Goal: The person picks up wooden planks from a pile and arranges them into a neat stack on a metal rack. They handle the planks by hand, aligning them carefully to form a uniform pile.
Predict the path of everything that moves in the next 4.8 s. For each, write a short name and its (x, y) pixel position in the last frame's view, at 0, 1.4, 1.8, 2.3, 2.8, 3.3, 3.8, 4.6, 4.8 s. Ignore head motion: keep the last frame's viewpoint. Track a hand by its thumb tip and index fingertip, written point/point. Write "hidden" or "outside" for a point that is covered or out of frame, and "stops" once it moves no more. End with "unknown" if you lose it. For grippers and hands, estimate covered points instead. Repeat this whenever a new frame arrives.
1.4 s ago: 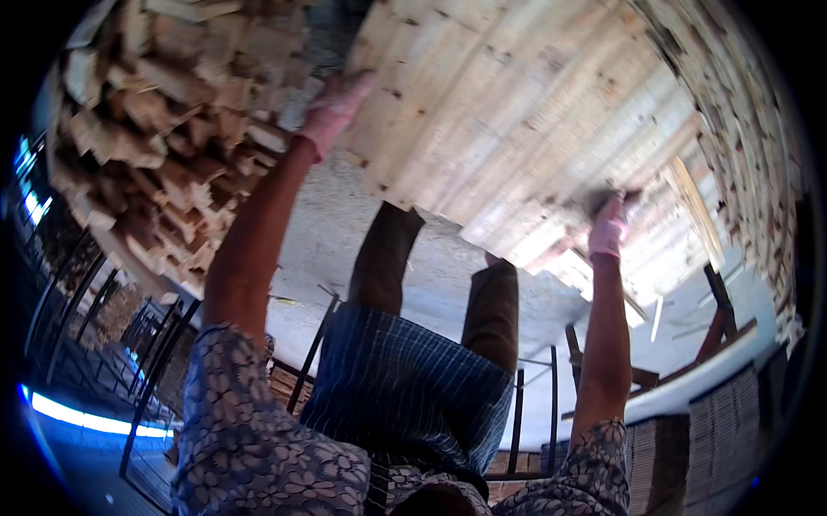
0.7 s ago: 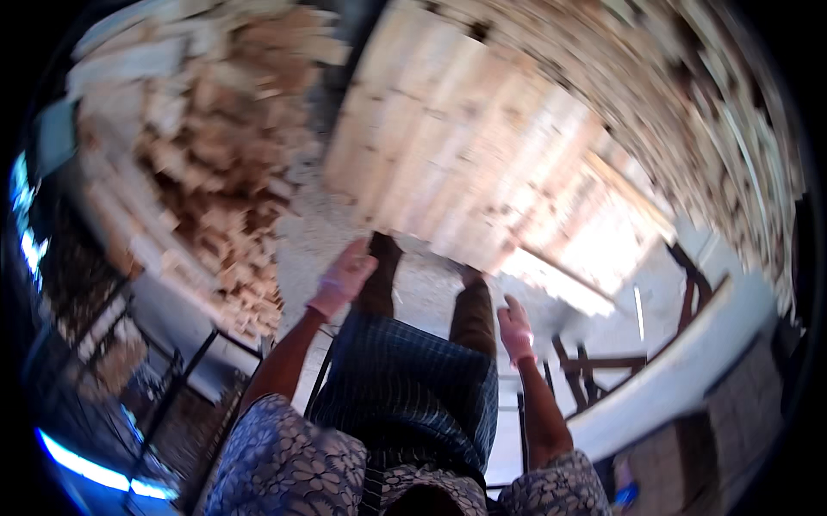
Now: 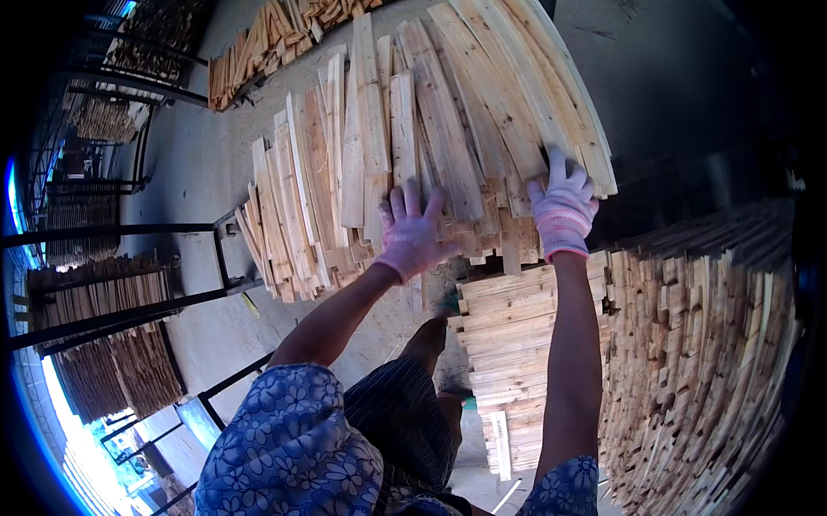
bundle of wooden planks: (403, 148) (400, 278) (414, 348) (516, 461) (528, 438) (543, 441) (557, 449) (557, 449) (542, 438)
short pale wooden plank: hidden hidden hidden hidden (520, 408) (518, 404) (540, 388) stops
knotty wooden plank: hidden hidden hidden hidden (544, 422) (542, 418) (536, 412) (536, 393) (536, 393)
left hand: (456, 241)/(431, 189) (376, 320)/(376, 295) (420, 382)/(398, 347) (511, 476)/(515, 451) (509, 418)/(512, 409) (522, 412)/(519, 403) (535, 399)/(558, 384) (534, 417)/(541, 407) (500, 452)/(496, 443)
right hand: (538, 186)/(560, 155) (417, 365)/(418, 333) (430, 385)/(442, 340) (507, 472)/(515, 465) (512, 471)/(519, 473) (548, 420)/(565, 427) (530, 412)/(551, 420) (544, 449)/(553, 456) (537, 445)/(546, 455)

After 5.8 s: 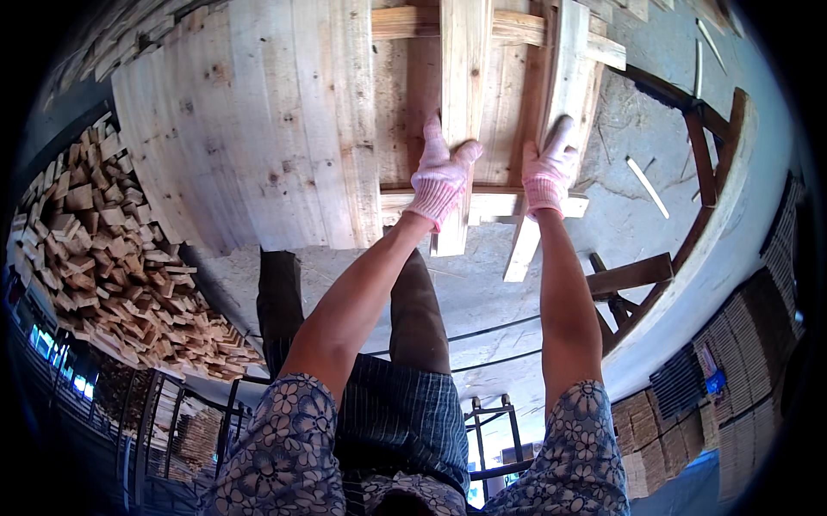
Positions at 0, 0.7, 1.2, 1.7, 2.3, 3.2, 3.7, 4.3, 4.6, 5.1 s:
bundle of wooden planks: (463, 110) (401, 109) (401, 109) hidden hidden hidden hidden hidden hidden hidden
long pale wooden plank: (556, 129) (438, 110) (397, 97) (303, 116) (226, 206) (236, 149) (288, 132) (276, 130) (290, 126) (199, 38)
pair of brownish wooden planks: hidden hidden hidden hidden hidden (68, 231) (82, 246) (228, 186) (229, 183) (220, 185)
left hand: (477, 144)/(438, 114) (342, 201)/(324, 183) (330, 267)/(325, 255) (118, 280)/(134, 272) (96, 277)/(103, 270) (72, 223)/(80, 236) (95, 251)/(114, 245) (314, 263)/(308, 251) (276, 234)/(259, 243) (235, 180)/(217, 203)
right hand: (530, 147)/(568, 121) (407, 118)/(455, 84) (398, 123)/(411, 74) (317, 150)/(307, 94) (239, 234)/(226, 176) (254, 172)/(233, 120) (317, 151)/(287, 113) (314, 159)/(278, 109) (327, 150)/(300, 107) (230, 39)/(194, 39)

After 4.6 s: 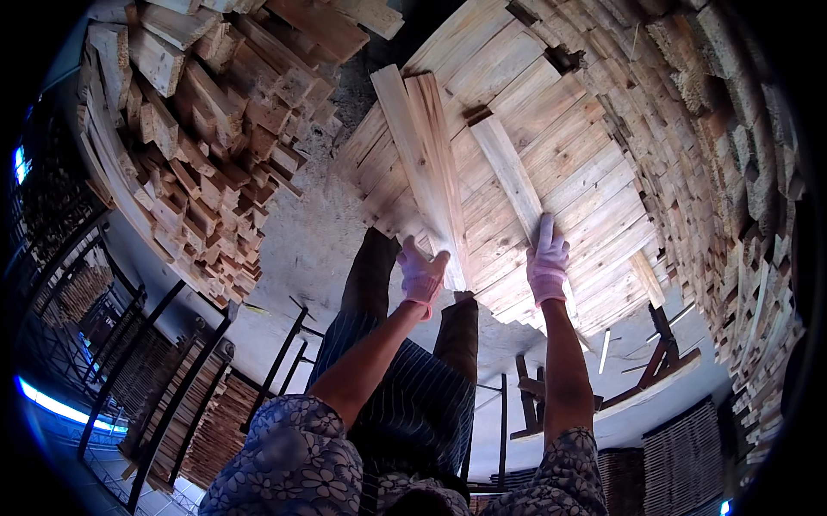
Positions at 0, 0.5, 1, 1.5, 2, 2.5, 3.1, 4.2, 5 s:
long pale wooden plank: (530, 213) (571, 107) (563, 100) (563, 91) (574, 106) stops
pair of brownish wooden planks: (426, 174) (436, 180) (414, 262) (401, 255) (403, 254) (387, 277) (403, 300) (405, 236) (440, 201)
left hand: (444, 255)/(409, 240) (461, 197)/(412, 184) (424, 271)/(411, 254) (408, 248)/(415, 245) (415, 267)/(415, 259) (407, 292)/(411, 284) (407, 303)/(408, 295) (435, 267)/(447, 244) (135, 191)/(131, 182)
right hand: (532, 248)/(548, 215) (578, 139)/(564, 97) (574, 132)/(557, 87) (575, 116)/(551, 79) (373, 123)/(365, 105) (341, 208)/(330, 199) (367, 211)/(354, 192) (455, 304)/(464, 265) (230, 103)/(221, 49)

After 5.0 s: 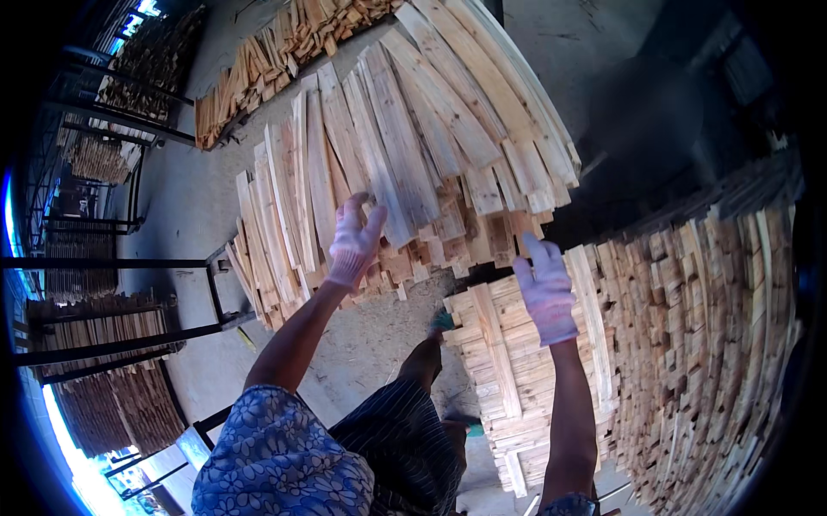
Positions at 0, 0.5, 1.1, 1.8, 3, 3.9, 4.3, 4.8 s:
bundle of mixed wooden planks: (375, 155) (373, 135) (386, 152) (446, 408) (551, 371) (557, 369) (557, 369) (542, 356)
left hand: (381, 214)/(367, 198) (395, 176)/(361, 199) (394, 186)/(402, 197) (433, 430)/(438, 418) (525, 376)/(538, 350) (547, 443)/(570, 429) (538, 425)/(555, 412) (534, 356)/(524, 322)
right hand: (519, 261)/(531, 231) (452, 129)/(487, 93) (415, 166)/(463, 147) (447, 451)/(481, 414) (535, 441)/(551, 455) (545, 451)/(550, 461) (543, 447)/(556, 457) (529, 373)/(532, 372)

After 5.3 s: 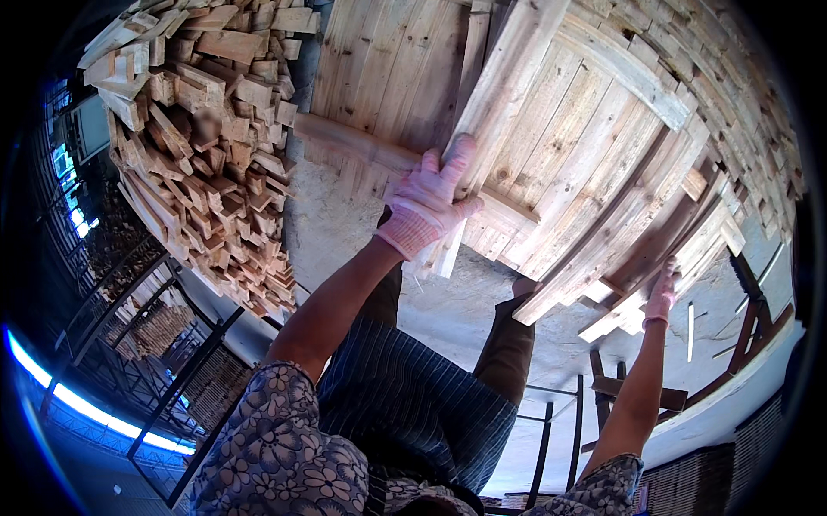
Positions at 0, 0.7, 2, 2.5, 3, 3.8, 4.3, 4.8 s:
bundle of mixed wooden planks: (485, 110) (366, 108) (670, 256) (661, 245) (615, 274) stops
small bunch of tan wooden planks: (620, 226) (620, 226) (620, 226) (628, 206) stops
bundle of wide and narrow planks: hidden hidden hidden hidden hidden (126, 64) (104, 90) (148, 139)
left hand: (469, 199)/(458, 131) (378, 151)/(342, 104) (639, 304)/(656, 273) (605, 251)/(605, 212) (484, 211)/(479, 171) (122, 91)/(122, 110) (92, 89)/(113, 103) (130, 160)/(165, 153)
right hand: (667, 259)/(672, 267) (467, 95)/(536, 70) (694, 259)/(685, 240) (669, 237)/(677, 232) (593, 172)/(602, 147) (121, 39)/outside (91, 98)/(123, 54) (124, 99)/(187, 72)

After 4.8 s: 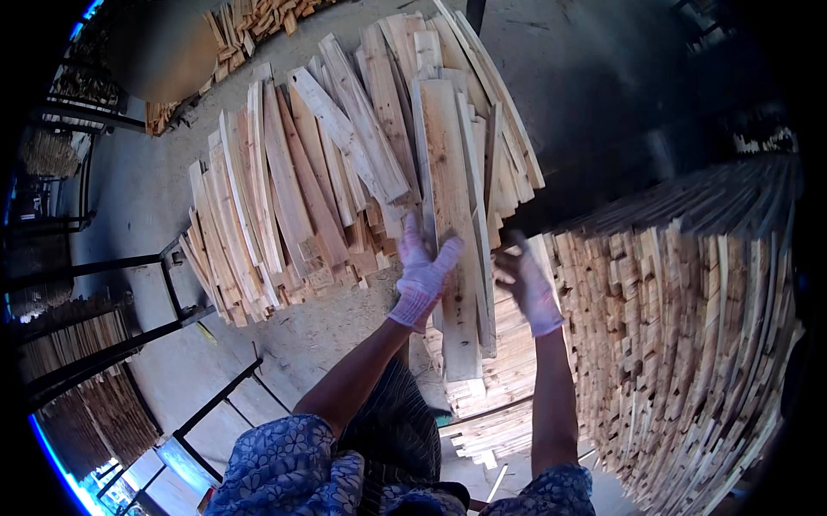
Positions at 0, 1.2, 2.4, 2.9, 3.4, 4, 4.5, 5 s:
bundle of wide and narrow planks: (455, 226) (491, 352) (498, 344) (482, 329) (508, 410) (506, 408) (496, 423) (517, 355)
knotty tan wooden planks: hidden (528, 361) (528, 361) (535, 374) (514, 463) (525, 450) (516, 469) (528, 448)
left hand: (452, 235)/(417, 213) (514, 368)/(494, 331) (492, 361)/(492, 339) (491, 347)/(485, 325) (504, 433)/(511, 415) (509, 432)/(509, 412) (492, 451)/(499, 427) (507, 346)/(504, 321)
right hand: (525, 252)/(507, 240) (503, 389)/(526, 390) (536, 421)/(547, 421) (518, 382)/(542, 377) (512, 458)/(528, 462) (535, 438)/(545, 439) (520, 462)/(534, 462) (535, 444)/(544, 444)

